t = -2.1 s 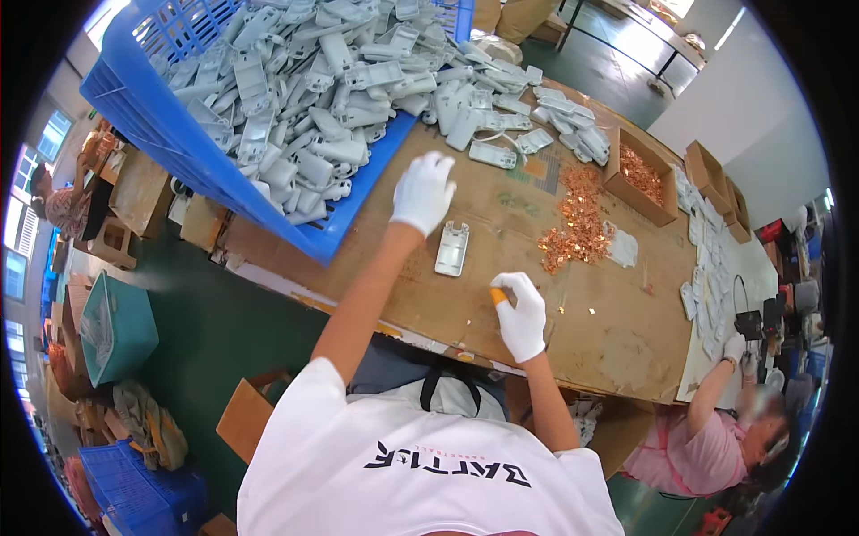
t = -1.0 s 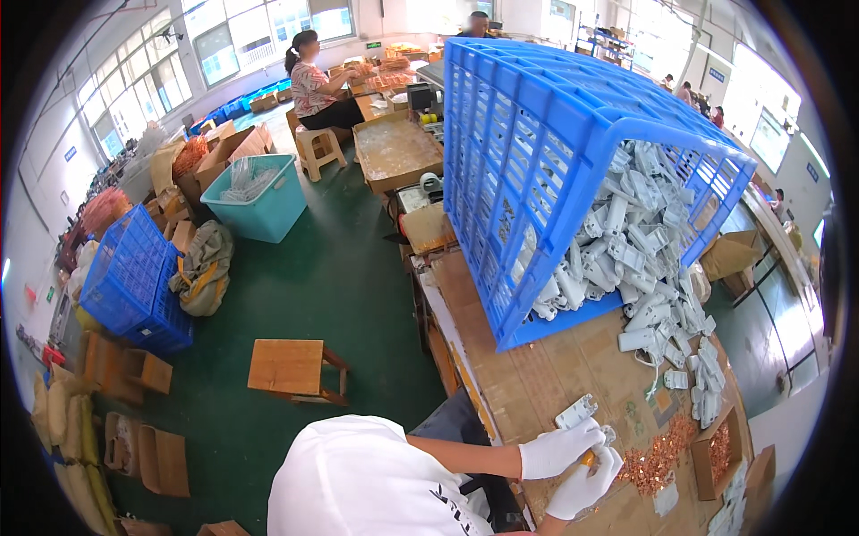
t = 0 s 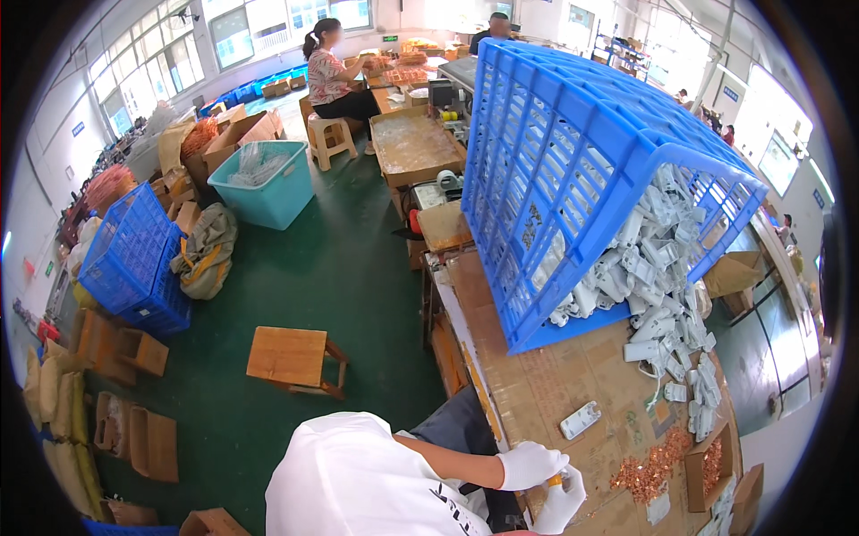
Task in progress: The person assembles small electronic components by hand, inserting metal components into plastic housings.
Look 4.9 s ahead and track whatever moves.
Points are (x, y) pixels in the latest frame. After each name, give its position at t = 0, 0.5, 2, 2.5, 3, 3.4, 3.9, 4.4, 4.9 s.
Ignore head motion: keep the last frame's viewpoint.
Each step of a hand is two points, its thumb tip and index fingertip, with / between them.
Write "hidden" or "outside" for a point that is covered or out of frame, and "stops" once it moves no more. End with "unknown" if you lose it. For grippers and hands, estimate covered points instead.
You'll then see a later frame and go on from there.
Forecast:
white plastic housing: (558, 476) (520, 499) hidden hidden hidden hidden hidden hidden hidden
white plastic housing: hidden hidden (647, 356) (589, 373) (583, 384) (585, 384) (581, 386) (581, 418) (564, 461)
left hand: (545, 473)/(555, 465) (507, 495)/(516, 490) (621, 350)/(641, 335) (593, 376)/(592, 364) (582, 391)/(598, 371) (591, 385)/(599, 368) (586, 385)/(596, 363) (556, 437)/(584, 421) (549, 460)/(571, 447)
right hand: (552, 474)/(556, 466) (512, 495)/(514, 495) (650, 506)/(658, 497) (643, 491)/(646, 481) (646, 483)/(650, 480) (615, 446)/(615, 437) (615, 442)/(617, 434) (571, 442)/(577, 438) (555, 459)/(562, 451)

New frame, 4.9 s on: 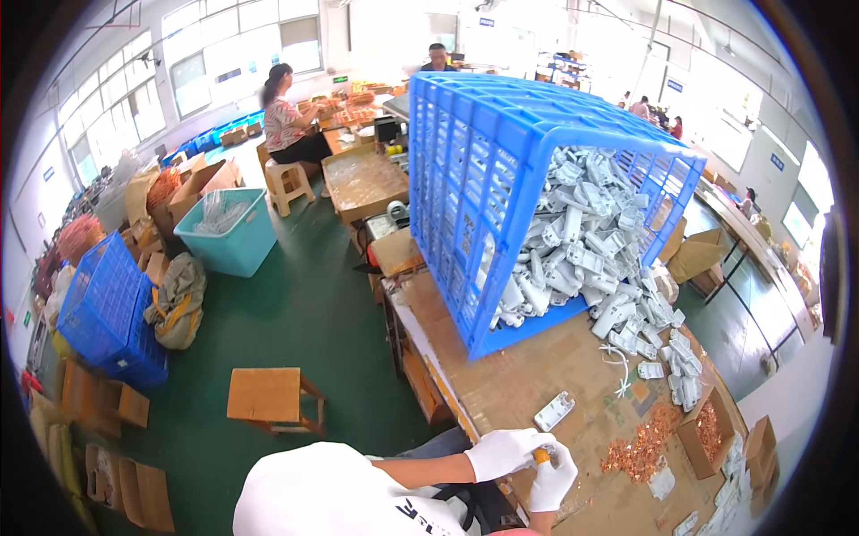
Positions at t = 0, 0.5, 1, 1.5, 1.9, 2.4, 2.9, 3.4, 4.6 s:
white plastic housing: (548, 453) (536, 475) (557, 451) (645, 449) hidden hidden hidden hidden hidden
white plastic housing: hidden hidden hidden hidden hidden (601, 335) (556, 374) (569, 384) (536, 421)
white plastic housing: hidden hidden hidden hidden (643, 356) (643, 356) (603, 363) (563, 343) (563, 343)
left hand: (532, 455)/(550, 438) (536, 472)/(543, 463) (556, 442)/(559, 436) (570, 421)/(587, 389) (547, 350)/(547, 328) (600, 346)/(600, 340) (582, 356)/(585, 347) (568, 390)/(578, 367) (539, 412)/(546, 398)
right hand: (538, 453)/(544, 445) (540, 478)/(545, 467) (550, 465)/(562, 439) (641, 459)/(655, 448) (683, 496)/(691, 486) (659, 472)/(658, 466) (659, 478)/(659, 475) (659, 484)/(662, 475) (547, 414)/(551, 403)

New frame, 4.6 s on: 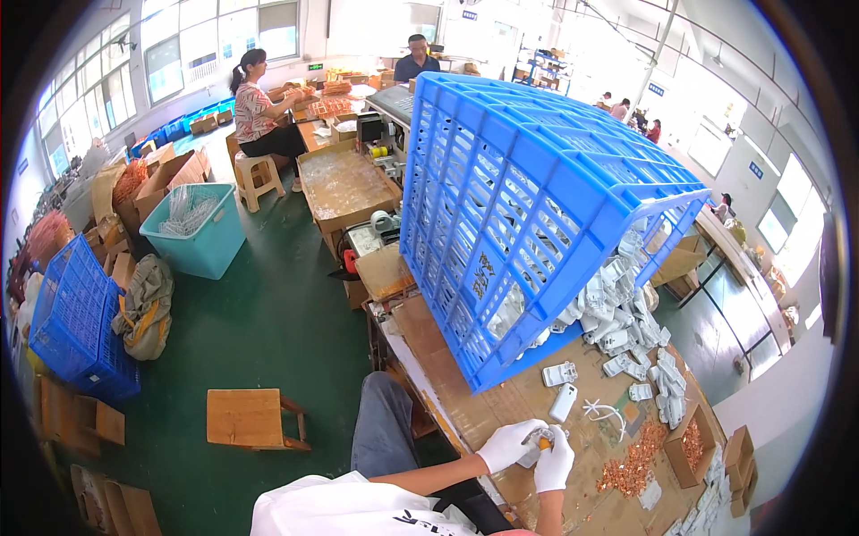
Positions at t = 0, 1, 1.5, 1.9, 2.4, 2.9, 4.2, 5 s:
white plastic housing: (534, 448) (571, 484) (572, 482) (583, 494) (578, 500) (674, 519) hidden hidden
white plastic housing: (564, 402) (564, 402) (564, 402) (564, 402) (564, 402) (547, 399) (558, 444) (561, 486)
left hand: (537, 440)/(544, 426) (575, 478)/(581, 471) (579, 476)/(586, 469) (586, 484)/(596, 479) (585, 492)/(590, 488) (562, 390)/(559, 378) (558, 445)/(575, 421) (567, 481)/(579, 470)
right hand: (544, 441)/(548, 430) (573, 494)/(592, 477) (569, 493)/(595, 476) (573, 502)/(599, 486) (574, 513)/(598, 496) (663, 522)/(676, 512) (621, 502)/(627, 496) (568, 486)/(575, 479)

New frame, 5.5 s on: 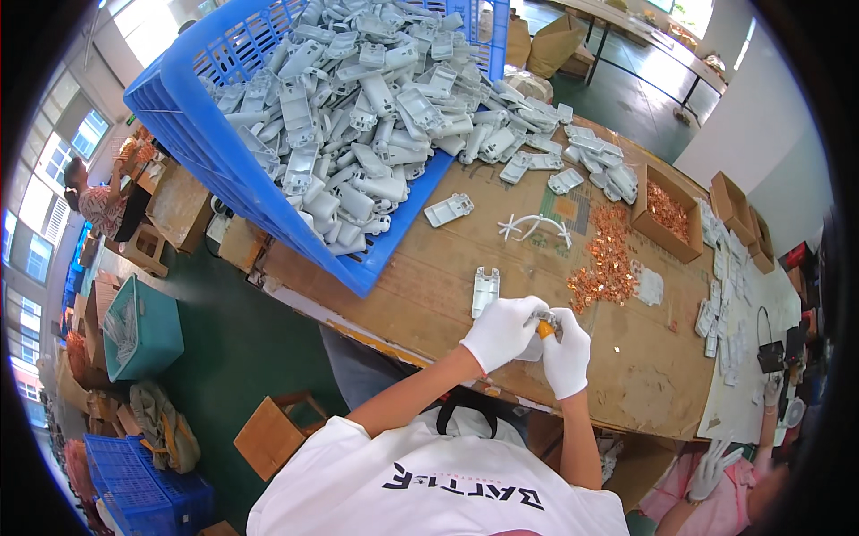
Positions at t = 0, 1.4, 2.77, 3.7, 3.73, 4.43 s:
white plastic housing: (448, 209) (448, 209) (454, 210) (483, 221) (487, 221) (477, 217)
left hand: (535, 315)/(540, 307) (536, 347)/(546, 304) (456, 209)/(451, 193) (478, 207)/(484, 198) (479, 208)/(484, 199) (470, 199)/(469, 184)
right hand: (547, 325)/(549, 317) (519, 357)/(539, 327) (620, 326)/(622, 311) (633, 326)/(633, 315) (633, 325)/(634, 315) (640, 320)/(641, 310)

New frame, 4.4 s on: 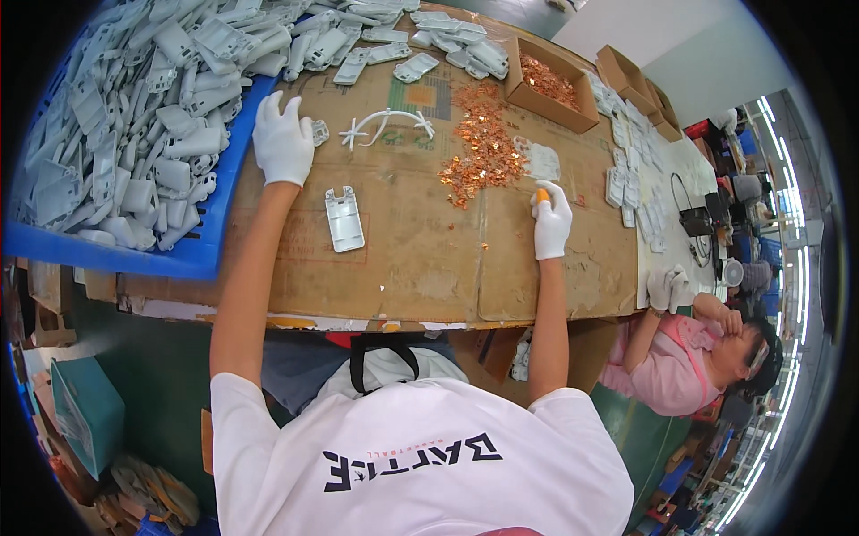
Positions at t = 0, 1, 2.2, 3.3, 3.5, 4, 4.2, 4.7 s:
white plastic housing: (313, 133) (301, 143) (369, 317) (377, 287) (381, 303) (393, 357) (396, 364) (383, 362)
left hand: (302, 116)/(296, 100) (317, 142)/(317, 122) (367, 320)/(355, 280) (374, 282)/(371, 253) (380, 304)/(371, 279) (401, 352)/(391, 343) (402, 345)/(389, 338) (379, 345)/(376, 338)
right hand: (537, 198)/(535, 187) (528, 199)/(524, 192) (508, 208)/(502, 204) (382, 273)/(377, 261) (384, 291)/(381, 276) (397, 351)/(394, 339) (400, 356)/(395, 341) (386, 365)/(383, 344)

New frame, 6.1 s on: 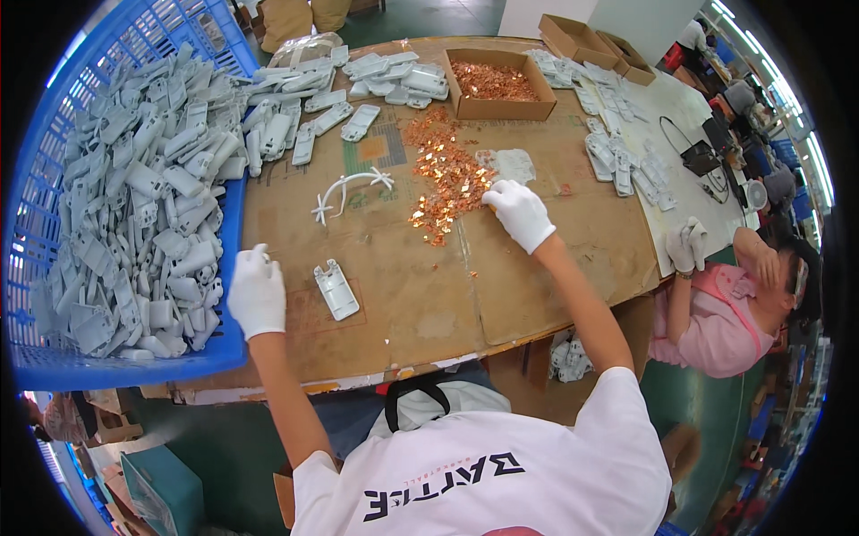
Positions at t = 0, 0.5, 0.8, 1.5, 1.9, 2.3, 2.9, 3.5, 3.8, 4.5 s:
white plastic housing: (262, 263) (296, 294) (317, 313) (384, 365) (429, 406) (420, 407) (527, 234) (581, 189) stops
white plastic housing: hidden hidden hidden hidden hidden hidden hidden (176, 234) (234, 266) (296, 288)
left hand: (273, 260)/(263, 247) (298, 285)/(287, 273) (330, 305)/(320, 273) (397, 369)/(387, 352) (429, 407)/(430, 398) (423, 395)/(420, 389) (281, 300)/(266, 283) (184, 239)/(181, 228) (252, 271)/(254, 252) (285, 282)/(280, 272)
right hand: (496, 203)/(491, 201) (495, 227)/(489, 223) (391, 302)/(385, 291) (402, 354)/(392, 341) (439, 400)/(433, 393) (438, 412)/(420, 383) (537, 223)/(537, 199) (441, 198)/(424, 193) (425, 204)/(420, 205) (404, 266)/(397, 257)

